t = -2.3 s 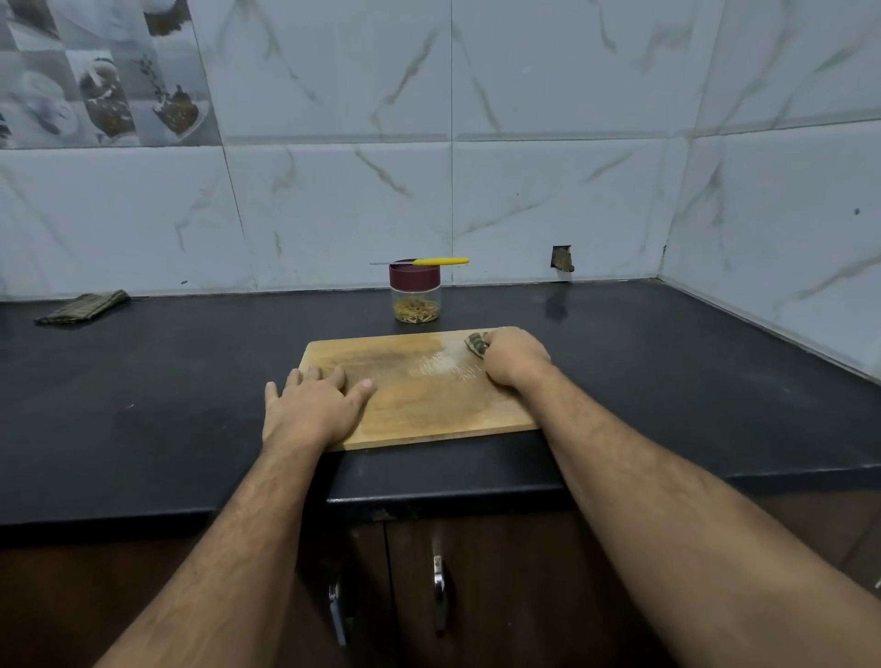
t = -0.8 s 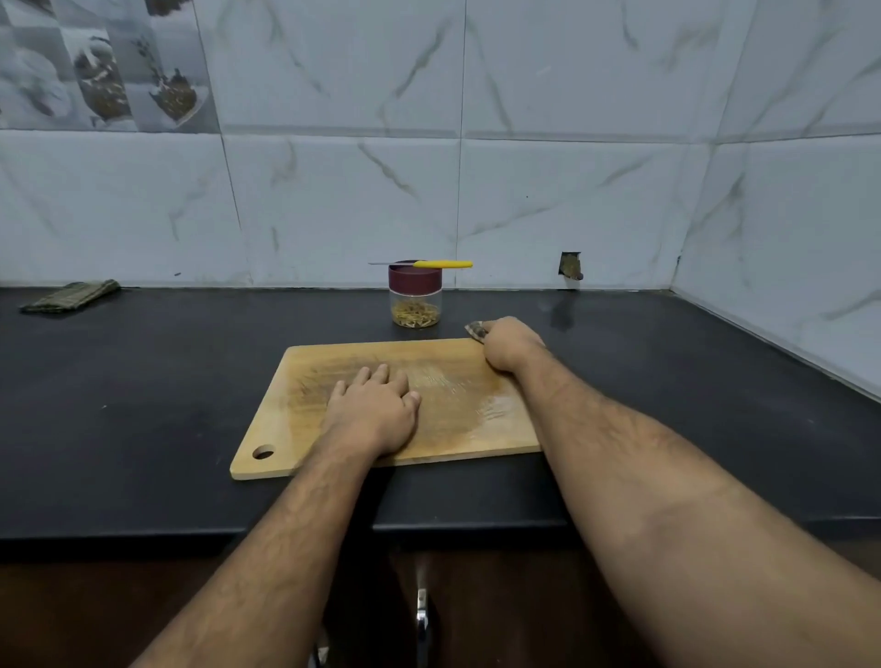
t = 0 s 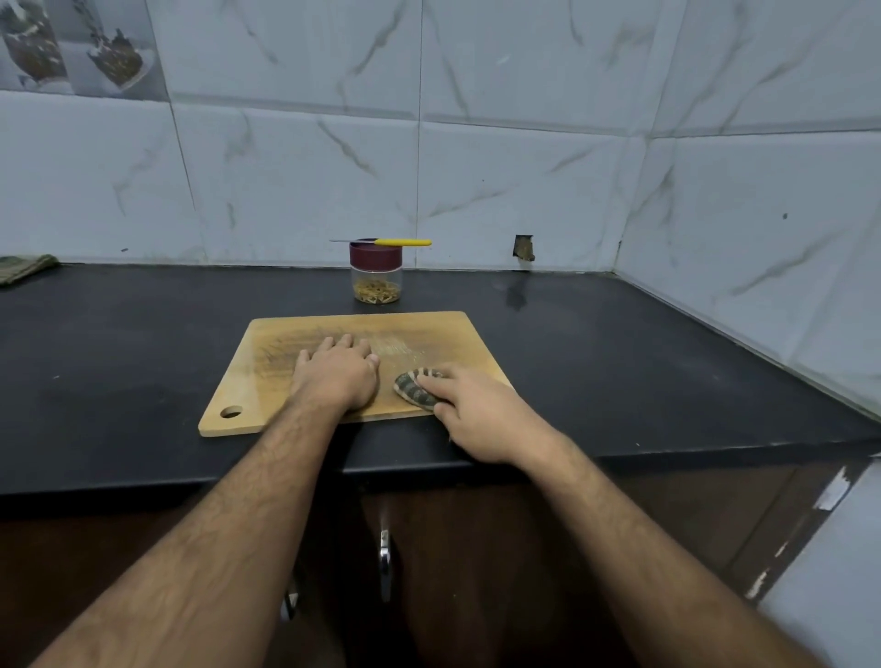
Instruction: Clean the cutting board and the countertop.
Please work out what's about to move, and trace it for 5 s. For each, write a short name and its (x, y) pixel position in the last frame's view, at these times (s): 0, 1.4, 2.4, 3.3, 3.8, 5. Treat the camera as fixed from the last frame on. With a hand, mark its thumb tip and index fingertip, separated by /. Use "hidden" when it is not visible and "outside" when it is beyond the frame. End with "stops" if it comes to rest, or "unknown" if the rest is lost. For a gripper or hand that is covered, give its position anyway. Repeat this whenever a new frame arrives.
wooden cutting board: (361, 366) (362, 367) (362, 367) (357, 359) (232, 325) (186, 306)
checkered cleaning cloth: (417, 390) (475, 355) (512, 358) (562, 373) stops
left hand: (370, 349)/(363, 339) (372, 334)/(368, 333) (338, 330)/(337, 324) (243, 363)/(217, 383) (98, 328)/(73, 362) (162, 288)/(149, 282)
right hand: (435, 396)/(417, 370) (475, 332)/(458, 315) (532, 360)/(519, 359) (463, 347)/(470, 339) (317, 308)/(335, 306) (387, 296)/(409, 282)

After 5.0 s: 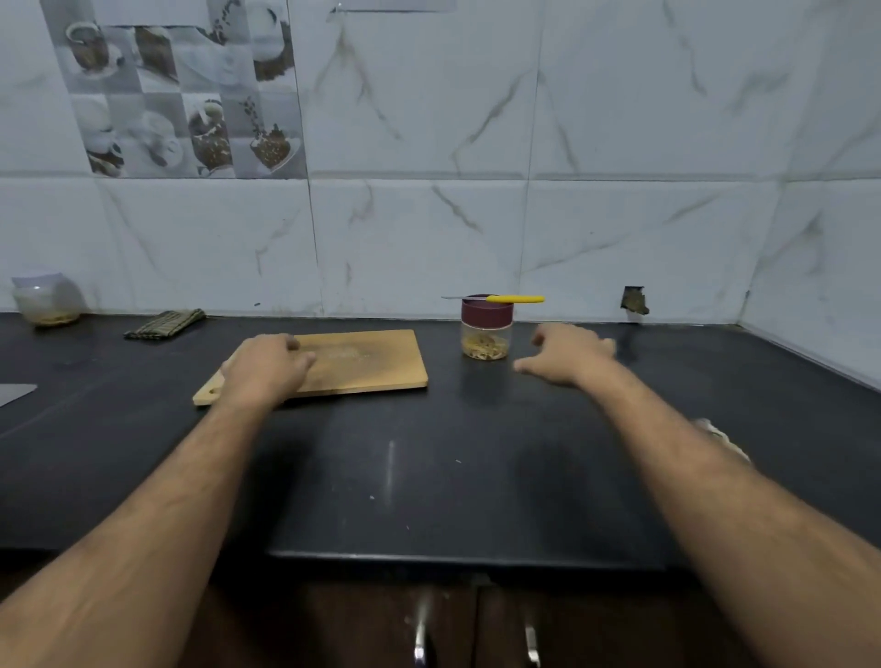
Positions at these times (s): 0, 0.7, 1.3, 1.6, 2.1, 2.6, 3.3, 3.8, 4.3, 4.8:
checkered cleaning cloth: (721, 439) (642, 427) (365, 472) (376, 461) (461, 456) (474, 404) (438, 465) (427, 387) (439, 372) (458, 367)
left hand: (307, 349)/(294, 343) (438, 446)/(416, 416) (328, 429)/(334, 413) (332, 430)/(340, 419) (341, 438)/(351, 436) (326, 430)/(336, 441) (353, 441)/(359, 443) (398, 381)/(397, 373) stops
right hand: (516, 360)/(534, 345) (649, 443)/(643, 432) (349, 481)/(374, 466) (354, 481)/(366, 453) (443, 494)/(446, 494) (475, 427)/(477, 420) (424, 495)/(430, 503) (424, 410)/(424, 403) (444, 385)/(443, 376) (528, 386)/(523, 382)

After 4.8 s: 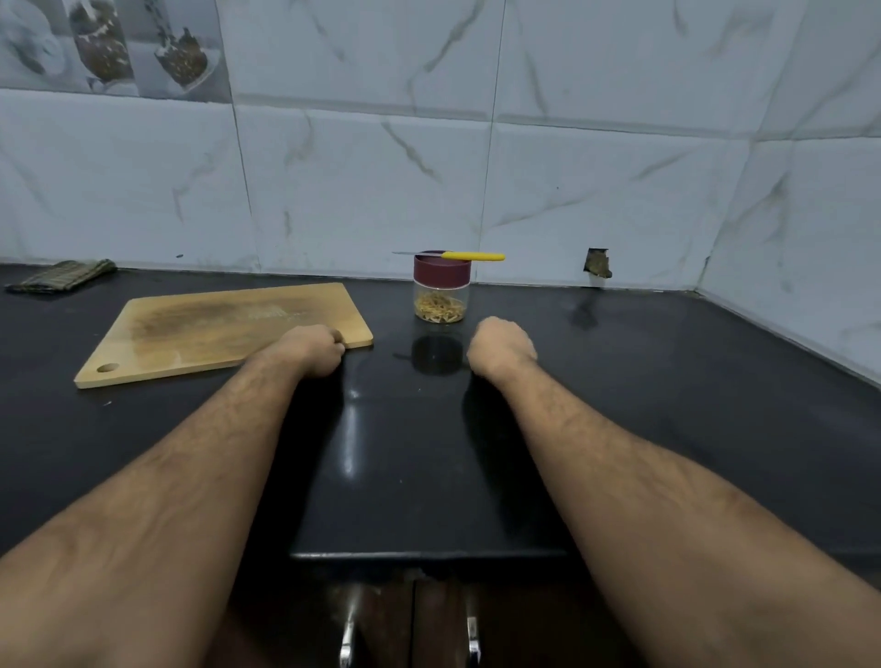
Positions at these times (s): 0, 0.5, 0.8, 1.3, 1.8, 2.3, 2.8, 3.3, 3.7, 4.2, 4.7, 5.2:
checkered cleaning cloth: (407, 329) (427, 324) (528, 333) (425, 361) (525, 348) (564, 395) (543, 496) (602, 448) (500, 394) (454, 379) (497, 319) (611, 332)
left hand: (336, 340)/(337, 341) (337, 340)/(335, 342) (342, 341)/(335, 344) (390, 357)/(386, 355) (437, 391)/(440, 374) (407, 410)/(425, 391) (394, 395)/(415, 370) (442, 396)/(465, 378) (432, 385)/(449, 366) (428, 356)/(428, 369) (487, 324)/(476, 348) (537, 334)/(519, 345)
right hand: (482, 350)/(477, 346) (444, 335)/(441, 333) (540, 348)/(535, 342) (435, 381)/(433, 364) (544, 369)/(533, 354) (579, 414)/(568, 401) (450, 461)/(448, 432) (633, 478)/(606, 447) (523, 421)/(497, 401) (471, 396)/(447, 377) (509, 327)/(503, 324) (618, 345)/(622, 338)

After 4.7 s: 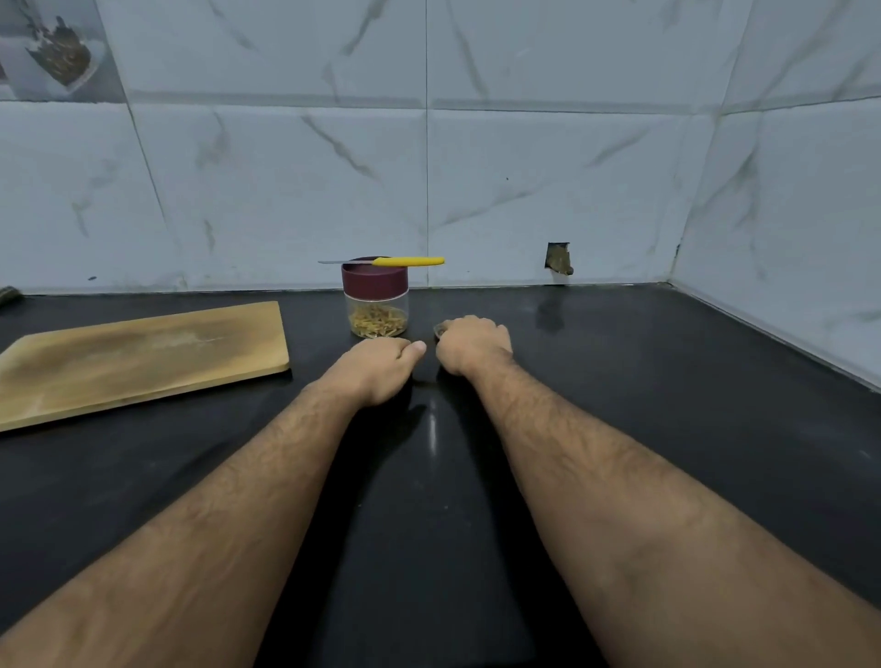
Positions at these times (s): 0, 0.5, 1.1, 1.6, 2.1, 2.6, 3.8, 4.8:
checkered cleaning cloth: (440, 331) (567, 339) (629, 382) (503, 361) (634, 440) (496, 454) (511, 492) (568, 404)
left hand: (419, 341)/(413, 367) (474, 350)/(461, 360) (488, 389)/(472, 402) (464, 374)/(448, 380) (528, 442)/(511, 419) (463, 435)/(456, 422) (456, 433)/(452, 415) (516, 408)/(504, 403)
right hand: (452, 339)/(449, 335) (573, 353)/(581, 344) (651, 403)/(631, 404) (517, 379)/(518, 366) (665, 474)/(648, 464) (521, 479)/(504, 455) (537, 533)/(525, 496) (608, 430)/(573, 413)

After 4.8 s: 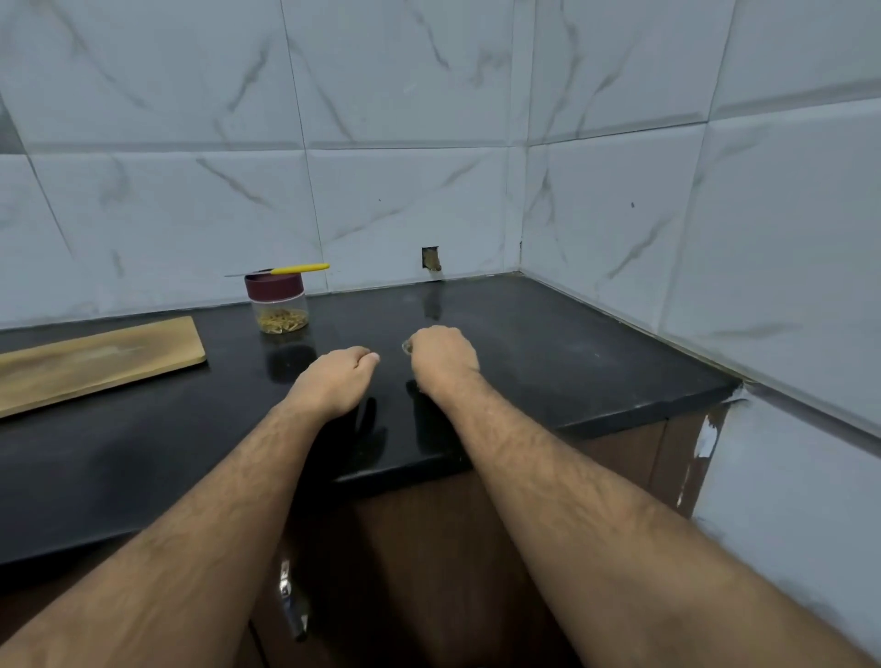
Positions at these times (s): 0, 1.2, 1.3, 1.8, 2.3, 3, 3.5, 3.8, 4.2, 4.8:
checkered cleaning cloth: (409, 346) hidden hidden hidden (471, 378) (592, 449) (431, 380) (364, 342) (377, 304) (372, 300)
left hand: (371, 351)/(370, 354) (409, 331)/(407, 348) (420, 335)/(418, 351) (417, 353)/(416, 368) (363, 354)/(364, 370) (417, 366)/(419, 371) (419, 327)/(409, 351) (344, 298)/(346, 306) (365, 294)/(370, 302) (354, 298)/(353, 303)
right hand: (432, 357)/(416, 353) (472, 325)/(489, 318) (490, 333)/(508, 325) (570, 403)/(569, 392) (421, 355)/(421, 348) (606, 423)/(608, 401) (413, 351)/(429, 287) (345, 316)/(373, 328) (372, 290)/(379, 295) (377, 288)/(382, 288)

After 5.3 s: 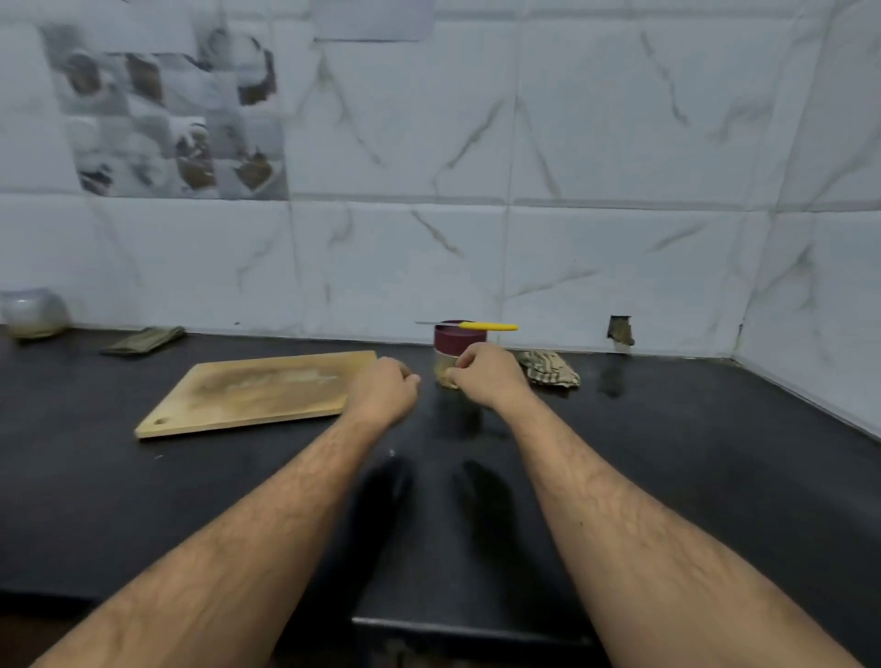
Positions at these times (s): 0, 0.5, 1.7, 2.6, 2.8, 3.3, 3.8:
wooden cutting board: (273, 390) (282, 388) (424, 442) (462, 469) (463, 479) stops
left hand: (413, 373)/(409, 384) (190, 379)/(165, 389) (269, 458)/(258, 476) (321, 469)/(315, 478) (371, 409)/(360, 418) (429, 363)/(423, 356) (430, 371)/(447, 363)
right hand: (447, 371)/(452, 369) (375, 377)/(383, 374) (586, 475)/(577, 476) (631, 502)/(624, 495) (559, 435)/(572, 417) (463, 373)/(478, 358) (462, 379)/(466, 356)

